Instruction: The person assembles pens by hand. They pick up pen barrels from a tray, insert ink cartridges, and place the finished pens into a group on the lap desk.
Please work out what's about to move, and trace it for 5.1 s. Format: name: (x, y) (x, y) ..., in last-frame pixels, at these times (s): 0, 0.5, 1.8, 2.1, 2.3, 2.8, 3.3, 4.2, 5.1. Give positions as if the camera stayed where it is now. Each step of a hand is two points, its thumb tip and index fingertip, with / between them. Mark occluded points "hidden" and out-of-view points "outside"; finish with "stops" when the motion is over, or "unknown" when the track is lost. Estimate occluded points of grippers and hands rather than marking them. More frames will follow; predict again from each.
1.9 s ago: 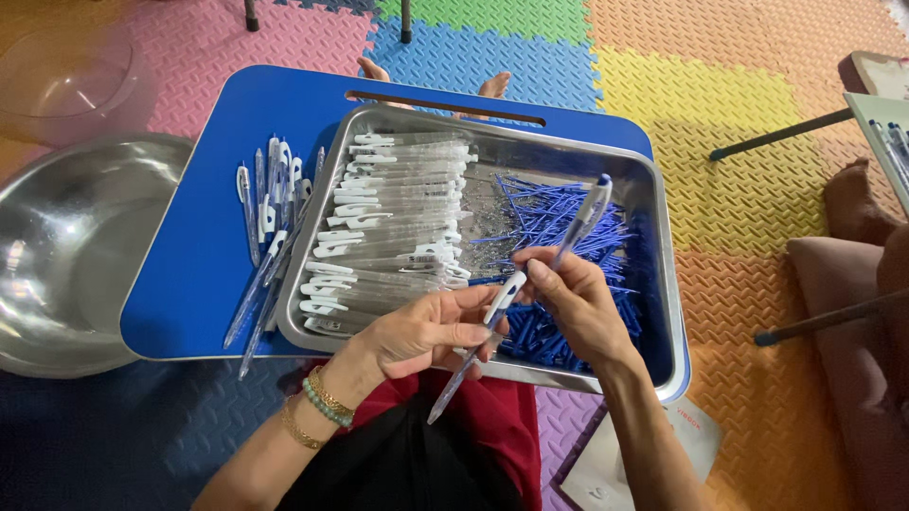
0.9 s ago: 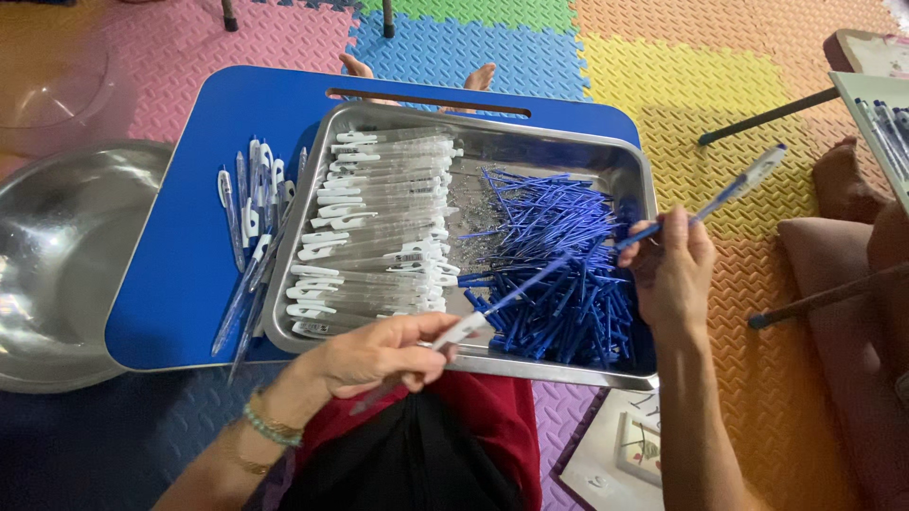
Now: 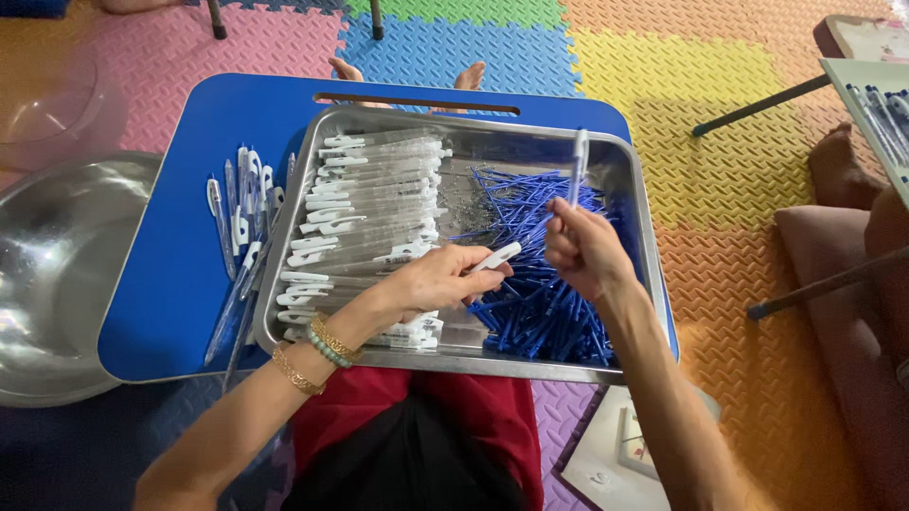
clear pen with white clip and blue button: (577, 185) (594, 177) (590, 222) (595, 223) (601, 222) (596, 233) (620, 251) (544, 281) (499, 379)
clear pen with white clip: (472, 274) (461, 212) (382, 127) (384, 136) (384, 136) (384, 136) hidden hidden hidden
clear pen with white clip: (222, 227) (222, 227) (222, 227) (222, 227) (217, 230) (202, 238) (260, 259) (417, 312) (443, 304)
left hand: (496, 277)/(500, 284) (453, 215)/(453, 218) (360, 116)/(341, 108) (316, 98)/(319, 76) (256, 129)/(245, 112) (204, 220)/(204, 221) (311, 228)/(318, 200) (435, 276)/(447, 273) (457, 279)/(469, 268)
right hand: (558, 199)/(547, 207) (577, 195)/(573, 194) (584, 247)/(570, 250) (586, 251)/(572, 252) (596, 249)/(581, 247) (593, 252)/(575, 262) (593, 260)/(582, 265) (480, 278)/(488, 272) (452, 309)/(458, 315)

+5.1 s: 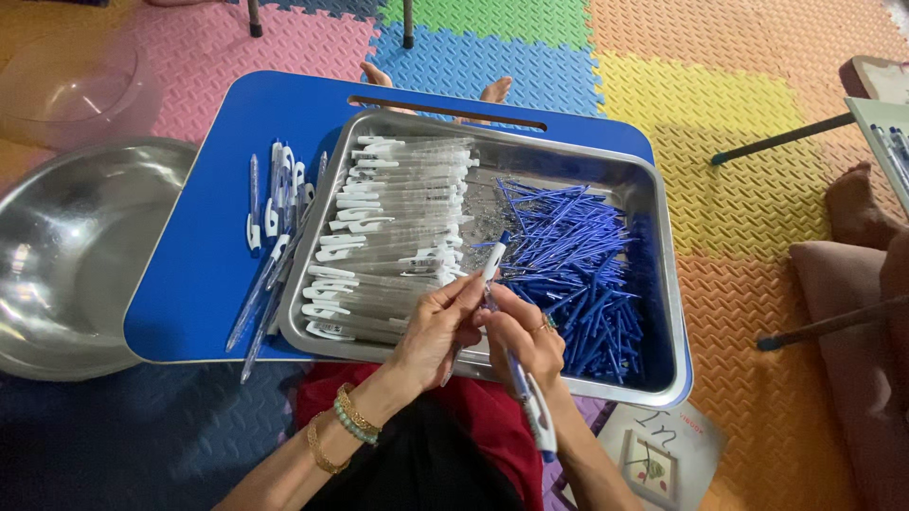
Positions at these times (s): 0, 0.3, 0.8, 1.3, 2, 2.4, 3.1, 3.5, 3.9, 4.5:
clear pen with white clip and blue button: (521, 383) (621, 271) (567, 244) (661, 222) (583, 247) (645, 237) (625, 245) (637, 246) (635, 248) (615, 229)
clear pen with white clip: (473, 305) (475, 321) (481, 336) (471, 339) (520, 247) (478, 180) (437, 144) (426, 131) (423, 129) hidden
left hand: (482, 283)/(492, 273) (489, 279)/(504, 280) (502, 304)/(519, 301) (491, 306)/(509, 305) (532, 253)/(533, 250) (497, 190)/(502, 197) (449, 158)/(464, 165) (452, 137)/(449, 128) (437, 123)/(444, 119) (278, 145)/(275, 137)
right hand: (478, 311)/(484, 317) (570, 258)/(535, 273) (534, 272)/(532, 292) (629, 237)/(625, 264) (555, 252)/(533, 257) (600, 255)/(588, 256) (611, 260)/(614, 272) (616, 257)/(612, 266) (613, 256)/(609, 268) (610, 242)/(613, 218)

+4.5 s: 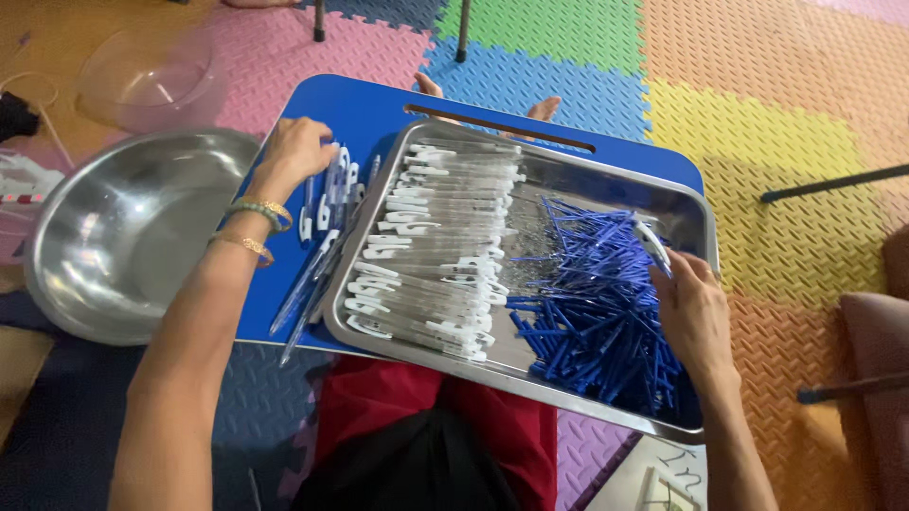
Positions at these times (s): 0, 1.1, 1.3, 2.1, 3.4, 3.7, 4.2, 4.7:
clear pen with white clip and blue button: (660, 260) (565, 310) (572, 314) (642, 303) (629, 367) (623, 367) (605, 397) (628, 283)
clear pen with white clip: (308, 196) (468, 258) (486, 269) (497, 372) (512, 357) (514, 356) (515, 364) (506, 356)
left hand: (334, 146)/(332, 139) (457, 240)/(456, 225) (484, 269)/(485, 248) (511, 362)/(538, 334) (514, 356)/(541, 322) (520, 363)/(542, 331) (535, 353)/(539, 321) (539, 354)/(558, 324)
right hand: (654, 272)/(659, 248) (532, 308)/(513, 288) (524, 321)/(518, 299) (592, 309)/(570, 309) (556, 345)/(560, 345) (550, 344)/(553, 344) (537, 344)/(547, 350) (577, 307)/(561, 304)

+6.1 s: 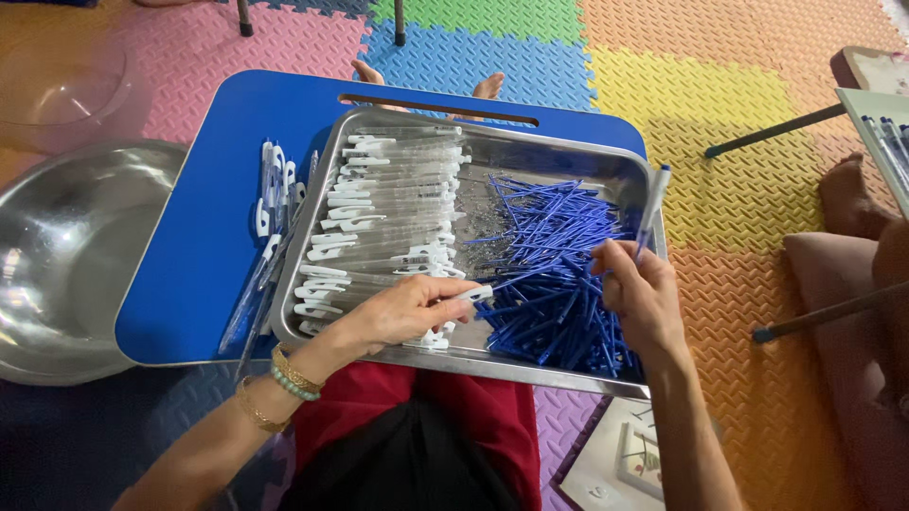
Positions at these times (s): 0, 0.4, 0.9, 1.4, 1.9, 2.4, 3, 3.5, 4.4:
clear pen with white clip and blue button: (646, 227) (634, 203) (658, 190) (646, 200) (632, 211) (639, 219) (630, 228) (575, 237) (624, 293)
clear pen with white clip: (433, 308) (434, 291) (479, 198) (387, 137) (385, 167) hidden hidden hidden hidden
clear pen with white clip: (264, 189) (264, 189) (264, 189) (264, 189) (264, 189) (259, 195) (254, 201) (403, 250) (454, 307)
left hand: (468, 306)/(482, 286) (463, 294)/(477, 273) (480, 199)/(482, 211) (399, 135)/(402, 71) (365, 157)/(342, 135) (289, 173)/(275, 145) (274, 216)/(261, 205) (401, 257)/(418, 241) (471, 276)/(493, 250)
right hand: (613, 237)/(594, 249) (610, 224)/(595, 247) (632, 202)/(620, 223) (627, 216)/(623, 213) (612, 225)/(607, 229) (619, 234)/(612, 236) (609, 248)/(600, 246) (548, 265)/(530, 244) (587, 280)/(544, 301)

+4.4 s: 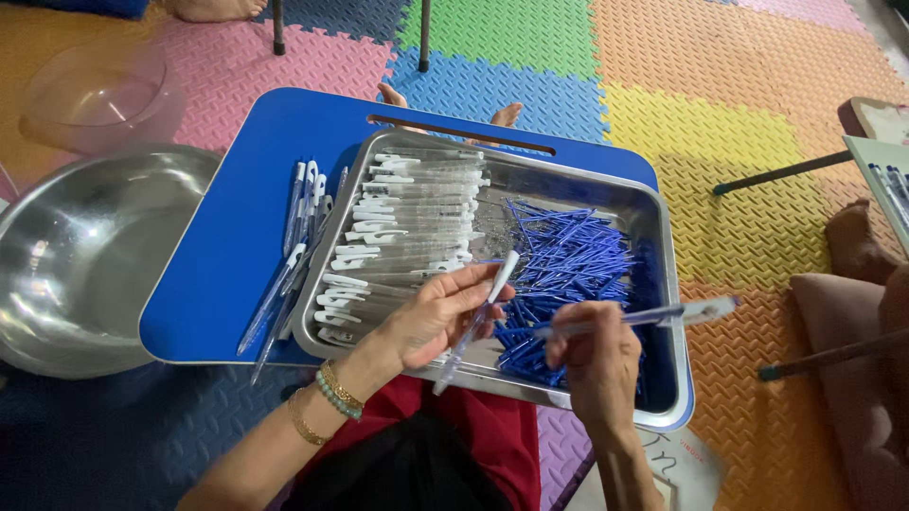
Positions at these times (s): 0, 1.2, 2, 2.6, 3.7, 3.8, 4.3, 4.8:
clear pen with white clip and blue button: (639, 318) (602, 329) (640, 279) (618, 240) (658, 239) (714, 249) (707, 253) (698, 259)
clear pen with white clip: (476, 321) (488, 332) (486, 342) (489, 352) (470, 321) (462, 296) (487, 248) (428, 158)
blue ink refill: hidden hidden hidden hidden (559, 292) (614, 280) hidden hidden
left hand: (490, 292)/(511, 269) (502, 304)/(514, 295) (509, 299)/(524, 298) (516, 321)/(532, 313) (499, 312)/(514, 300) (494, 292)/(510, 277) (489, 260)/(493, 266) (435, 141)/(417, 86)
right hand: (603, 303)/(560, 321) (523, 310)/(532, 308) (574, 281)/(551, 284) (583, 264)/(570, 292) (631, 261)/(615, 278) (676, 259)/(657, 272) (674, 269)/(650, 282) (663, 275)/(643, 291)

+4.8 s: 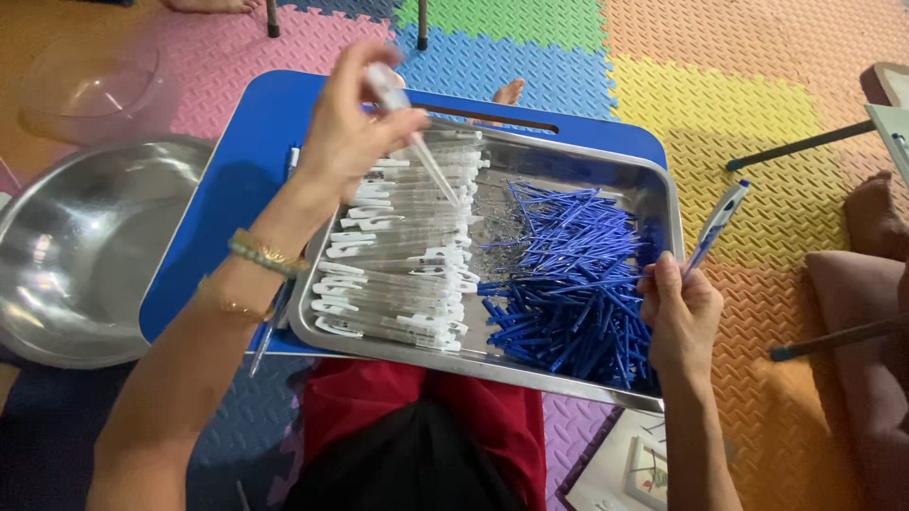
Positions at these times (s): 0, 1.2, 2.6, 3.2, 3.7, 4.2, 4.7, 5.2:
clear pen with white clip and blue button: (706, 238) (665, 200) (635, 315) (597, 323) (593, 339) (549, 416) (588, 359) (614, 278)
clear pen with white clip: hidden hidden (440, 314) (475, 335) (480, 344) (478, 350) stops
left hand: (425, 120)/(404, 60) (336, 155)/(337, 141) (444, 307)/(467, 272) (483, 334)/(504, 306) (496, 334)/(504, 303) (499, 336)/(506, 312) (496, 341)/(512, 315) (495, 349)/(513, 305)
right hand: (668, 256)/(648, 273) (650, 219)/(649, 215) (566, 312)/(563, 315) (518, 317)/(520, 310) (507, 316)/(514, 312) (496, 345)/(494, 344) (514, 328)/(524, 330) (562, 279)/(540, 259)

